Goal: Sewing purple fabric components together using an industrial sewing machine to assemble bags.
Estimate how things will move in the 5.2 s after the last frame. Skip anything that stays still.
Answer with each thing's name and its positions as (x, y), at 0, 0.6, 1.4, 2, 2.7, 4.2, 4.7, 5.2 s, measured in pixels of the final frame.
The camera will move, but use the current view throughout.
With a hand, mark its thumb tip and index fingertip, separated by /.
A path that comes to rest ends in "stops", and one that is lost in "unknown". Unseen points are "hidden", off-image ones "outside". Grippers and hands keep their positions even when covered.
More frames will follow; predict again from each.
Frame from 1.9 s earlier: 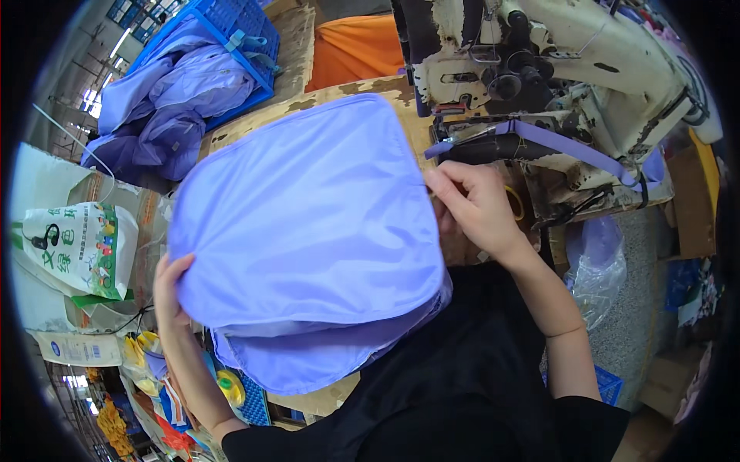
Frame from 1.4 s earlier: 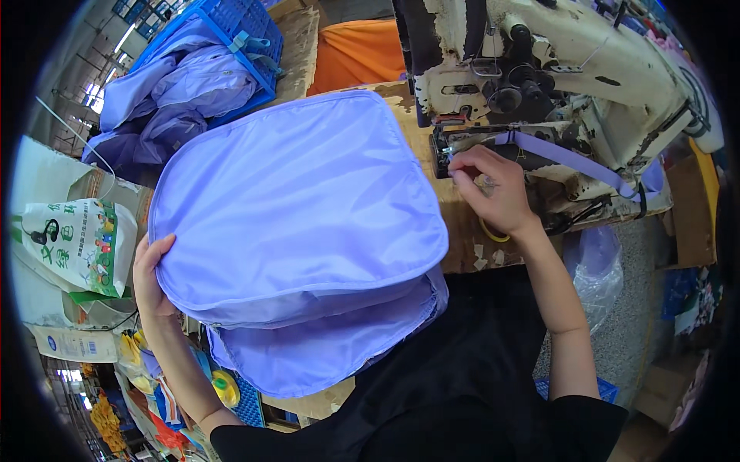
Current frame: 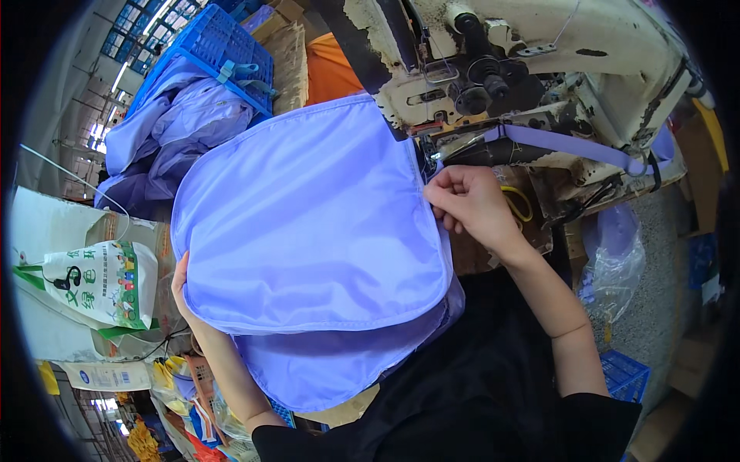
purple fabric bag: (314, 243) (320, 237) (310, 234) (304, 236) (303, 243) (322, 277) (316, 273) (308, 268)
yellow-handled scissors: (517, 202) (517, 202) (517, 202) hidden hidden (489, 205) (424, 213) (482, 213)
left hand: (192, 263)/(196, 251) (189, 230)/(196, 217) (171, 189)/(178, 179) (159, 209)/(167, 194) (181, 201)/(190, 188) (299, 235)/(312, 206) (283, 218)/(291, 191) (423, 161)/(419, 166)
right hand: (427, 191)/(432, 208) (436, 176)/(434, 188) (441, 169)/(438, 175) (444, 173)/(443, 189) (447, 173)/(450, 192) (501, 221)/(501, 200) (430, 228)/(431, 206) (500, 219)/(503, 198)

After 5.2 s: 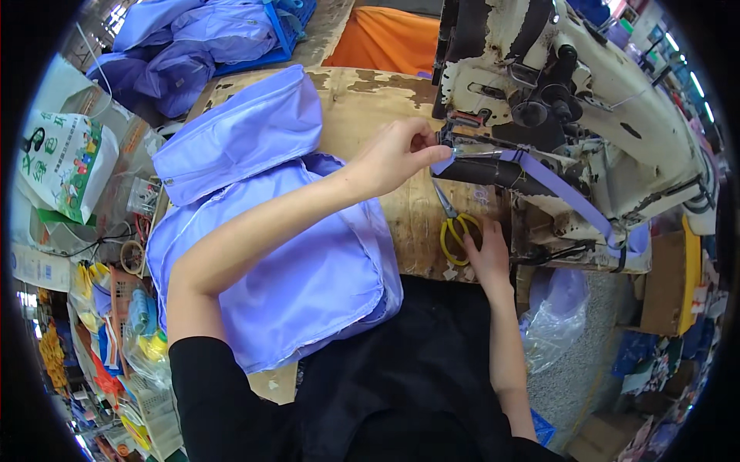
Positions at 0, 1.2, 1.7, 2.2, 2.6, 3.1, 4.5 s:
purple fabric bag: (272, 237) (272, 237) (272, 237) (272, 237) (272, 237) (272, 237) (220, 237)
purple binding tape: (561, 191) (561, 190) (540, 173) (544, 178) (538, 173) (564, 194) (564, 194)
left hand: (431, 151)/(423, 154) (393, 147)/(389, 148) (427, 153)/(429, 148) (436, 141)/(440, 130) (430, 148)/(436, 128) (154, 197)/(146, 169) (116, 224)/(128, 222)
right hand: (469, 238)/(479, 220) (508, 219)/(510, 199) (534, 177)/(535, 162) (530, 170)/(533, 165) (539, 183)/(537, 184) (423, 262)/(422, 257) (379, 244)/(383, 240)

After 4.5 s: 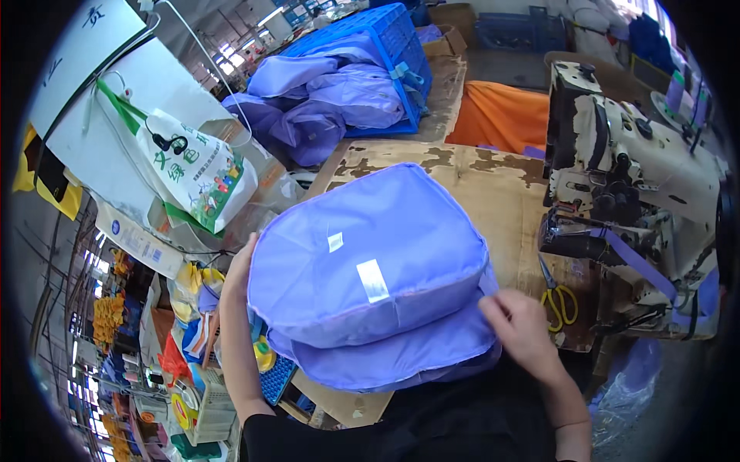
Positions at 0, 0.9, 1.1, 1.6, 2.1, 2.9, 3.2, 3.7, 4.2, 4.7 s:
purple fabric bag: (370, 277) (442, 244) (455, 242) (472, 235) (465, 226) (433, 255) (441, 294) (470, 280) (475, 258) (467, 235)
left hand: (254, 243)/(264, 245) (278, 204)/(280, 178) (296, 159)/(308, 152) (316, 118)/(326, 113) (308, 112)/(315, 101) (287, 318)/(290, 291) (312, 269)/(321, 260) (368, 235)/(372, 241) (383, 185)/(385, 193) (397, 130)/(398, 141)
right hand: (495, 301)/(498, 298) (519, 266)/(519, 292) (532, 267)/(530, 295) (552, 254)/(545, 279) (547, 246)/(540, 269) (549, 238)/(535, 261) (553, 249)/(545, 280) (544, 275)/(538, 302) (547, 241)/(542, 267) (547, 246)/(539, 271)

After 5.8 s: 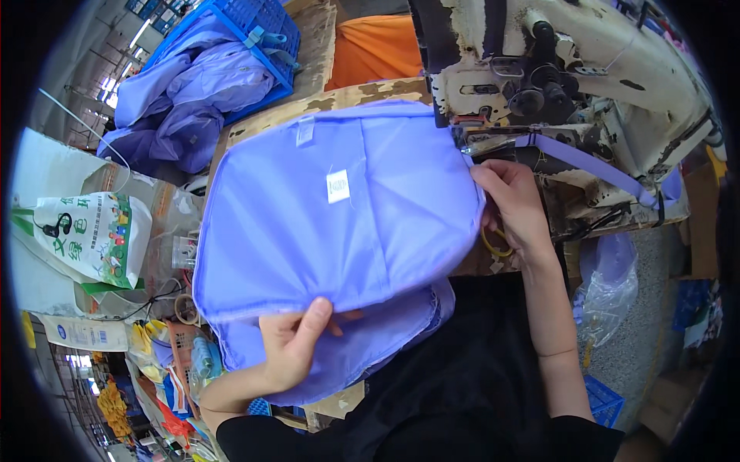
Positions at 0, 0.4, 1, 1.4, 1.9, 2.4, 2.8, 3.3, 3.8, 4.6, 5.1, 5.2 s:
purple fabric bag: (335, 237) (331, 234) (319, 219) (319, 237) (305, 217) (325, 234) (329, 264) (371, 275) stops
purple binding tape: (592, 165) (592, 165) (592, 165) (592, 165) (551, 142) (604, 173) (585, 173) (631, 213) stops
left hand: (318, 301)/(334, 313) (358, 317)/(363, 297) (312, 286)/(307, 269) (288, 240)/(312, 259) (238, 80)/(252, 86) (244, 133)/(259, 137) (291, 272)/(299, 280) (298, 262)/(266, 213) (411, 147)/(402, 115) (449, 165)/(429, 138) (451, 191)/(467, 157) (449, 192)/(466, 156)

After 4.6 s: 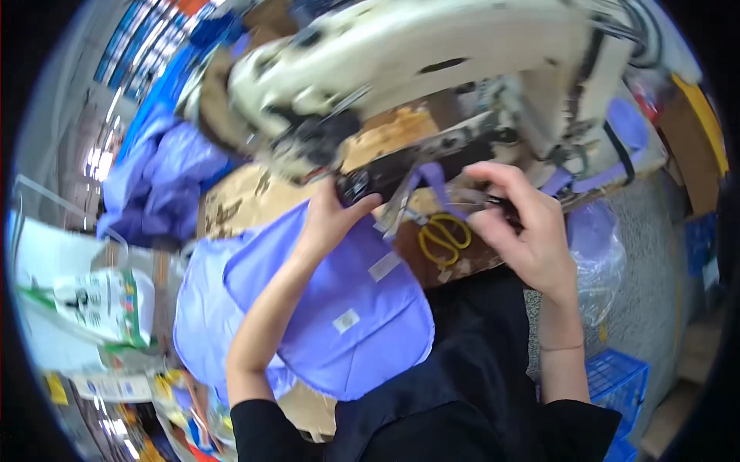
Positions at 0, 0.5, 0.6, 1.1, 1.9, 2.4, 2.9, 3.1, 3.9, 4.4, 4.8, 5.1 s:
small metal bobbin: hidden hidden hidden hidden hidden hidden hidden hidden hidden hidden (622, 163) (621, 185)
small black thread snips: hidden hidden hidden hidden hidden hidden hidden hidden hidden (612, 154) (596, 126) (578, 131)
left hand: (361, 198)/(342, 177) (357, 224)/(360, 191) (360, 224)/(363, 189) (363, 220)/(364, 184) (316, 233)/(314, 223) (363, 177)/(359, 175) (353, 183)/(347, 176) (477, 241)/(482, 224) (618, 185)/(624, 182) (584, 151)/(586, 143) (622, 169)/(626, 157) (622, 188)/(626, 180)
right hand: (490, 209)/(481, 175) (386, 170)/(384, 161) (387, 169)/(386, 161) (390, 170)/(392, 160) (389, 173)/(396, 163) (410, 180)/(410, 163) (613, 198)/(607, 210) (615, 156)/(612, 167) (561, 116)/(564, 130) (609, 146)/(604, 148) (583, 129)/(582, 126) (569, 136)/(571, 124)

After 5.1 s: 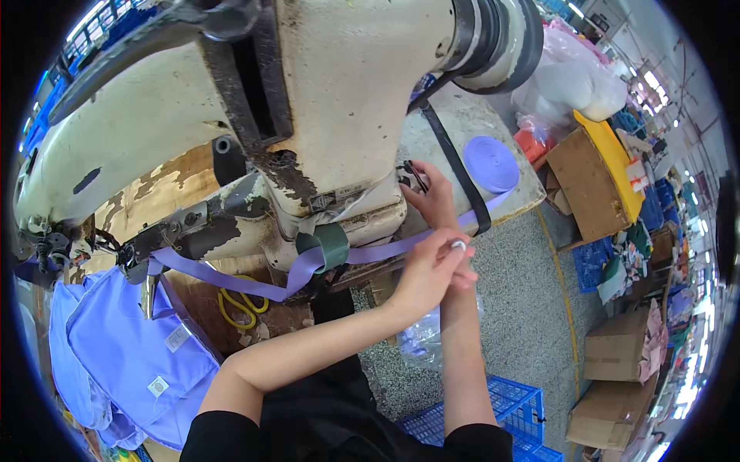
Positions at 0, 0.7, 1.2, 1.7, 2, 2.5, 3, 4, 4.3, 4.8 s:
small metal bobbin: (458, 245) (440, 252) (440, 258) (441, 271) (441, 279) (446, 273) (444, 231) (455, 262) (401, 307) (273, 392)
small black thread snips: (416, 177) (415, 165) (452, 169) (428, 167) (426, 158) (419, 164) (419, 161) (435, 173) (418, 166) hidden
left hand: (458, 249)/(466, 238) (443, 259)/(451, 252) (441, 267)/(448, 260) (427, 321)/(430, 317) (439, 286)/(445, 282) (442, 277)/(447, 273) (444, 235)/(449, 234) (447, 265)/(450, 264) (408, 344)/(410, 341) (272, 396)/(279, 386)
right hand: (404, 183)/(409, 169) (407, 165)/(410, 165) (442, 161)/(445, 162) (415, 170)/(416, 170) (413, 159)/(414, 160) (413, 166)/(415, 169) (415, 166)/(418, 171) (425, 181)/(425, 169) (406, 182)/(408, 178) (417, 225)/(417, 217)

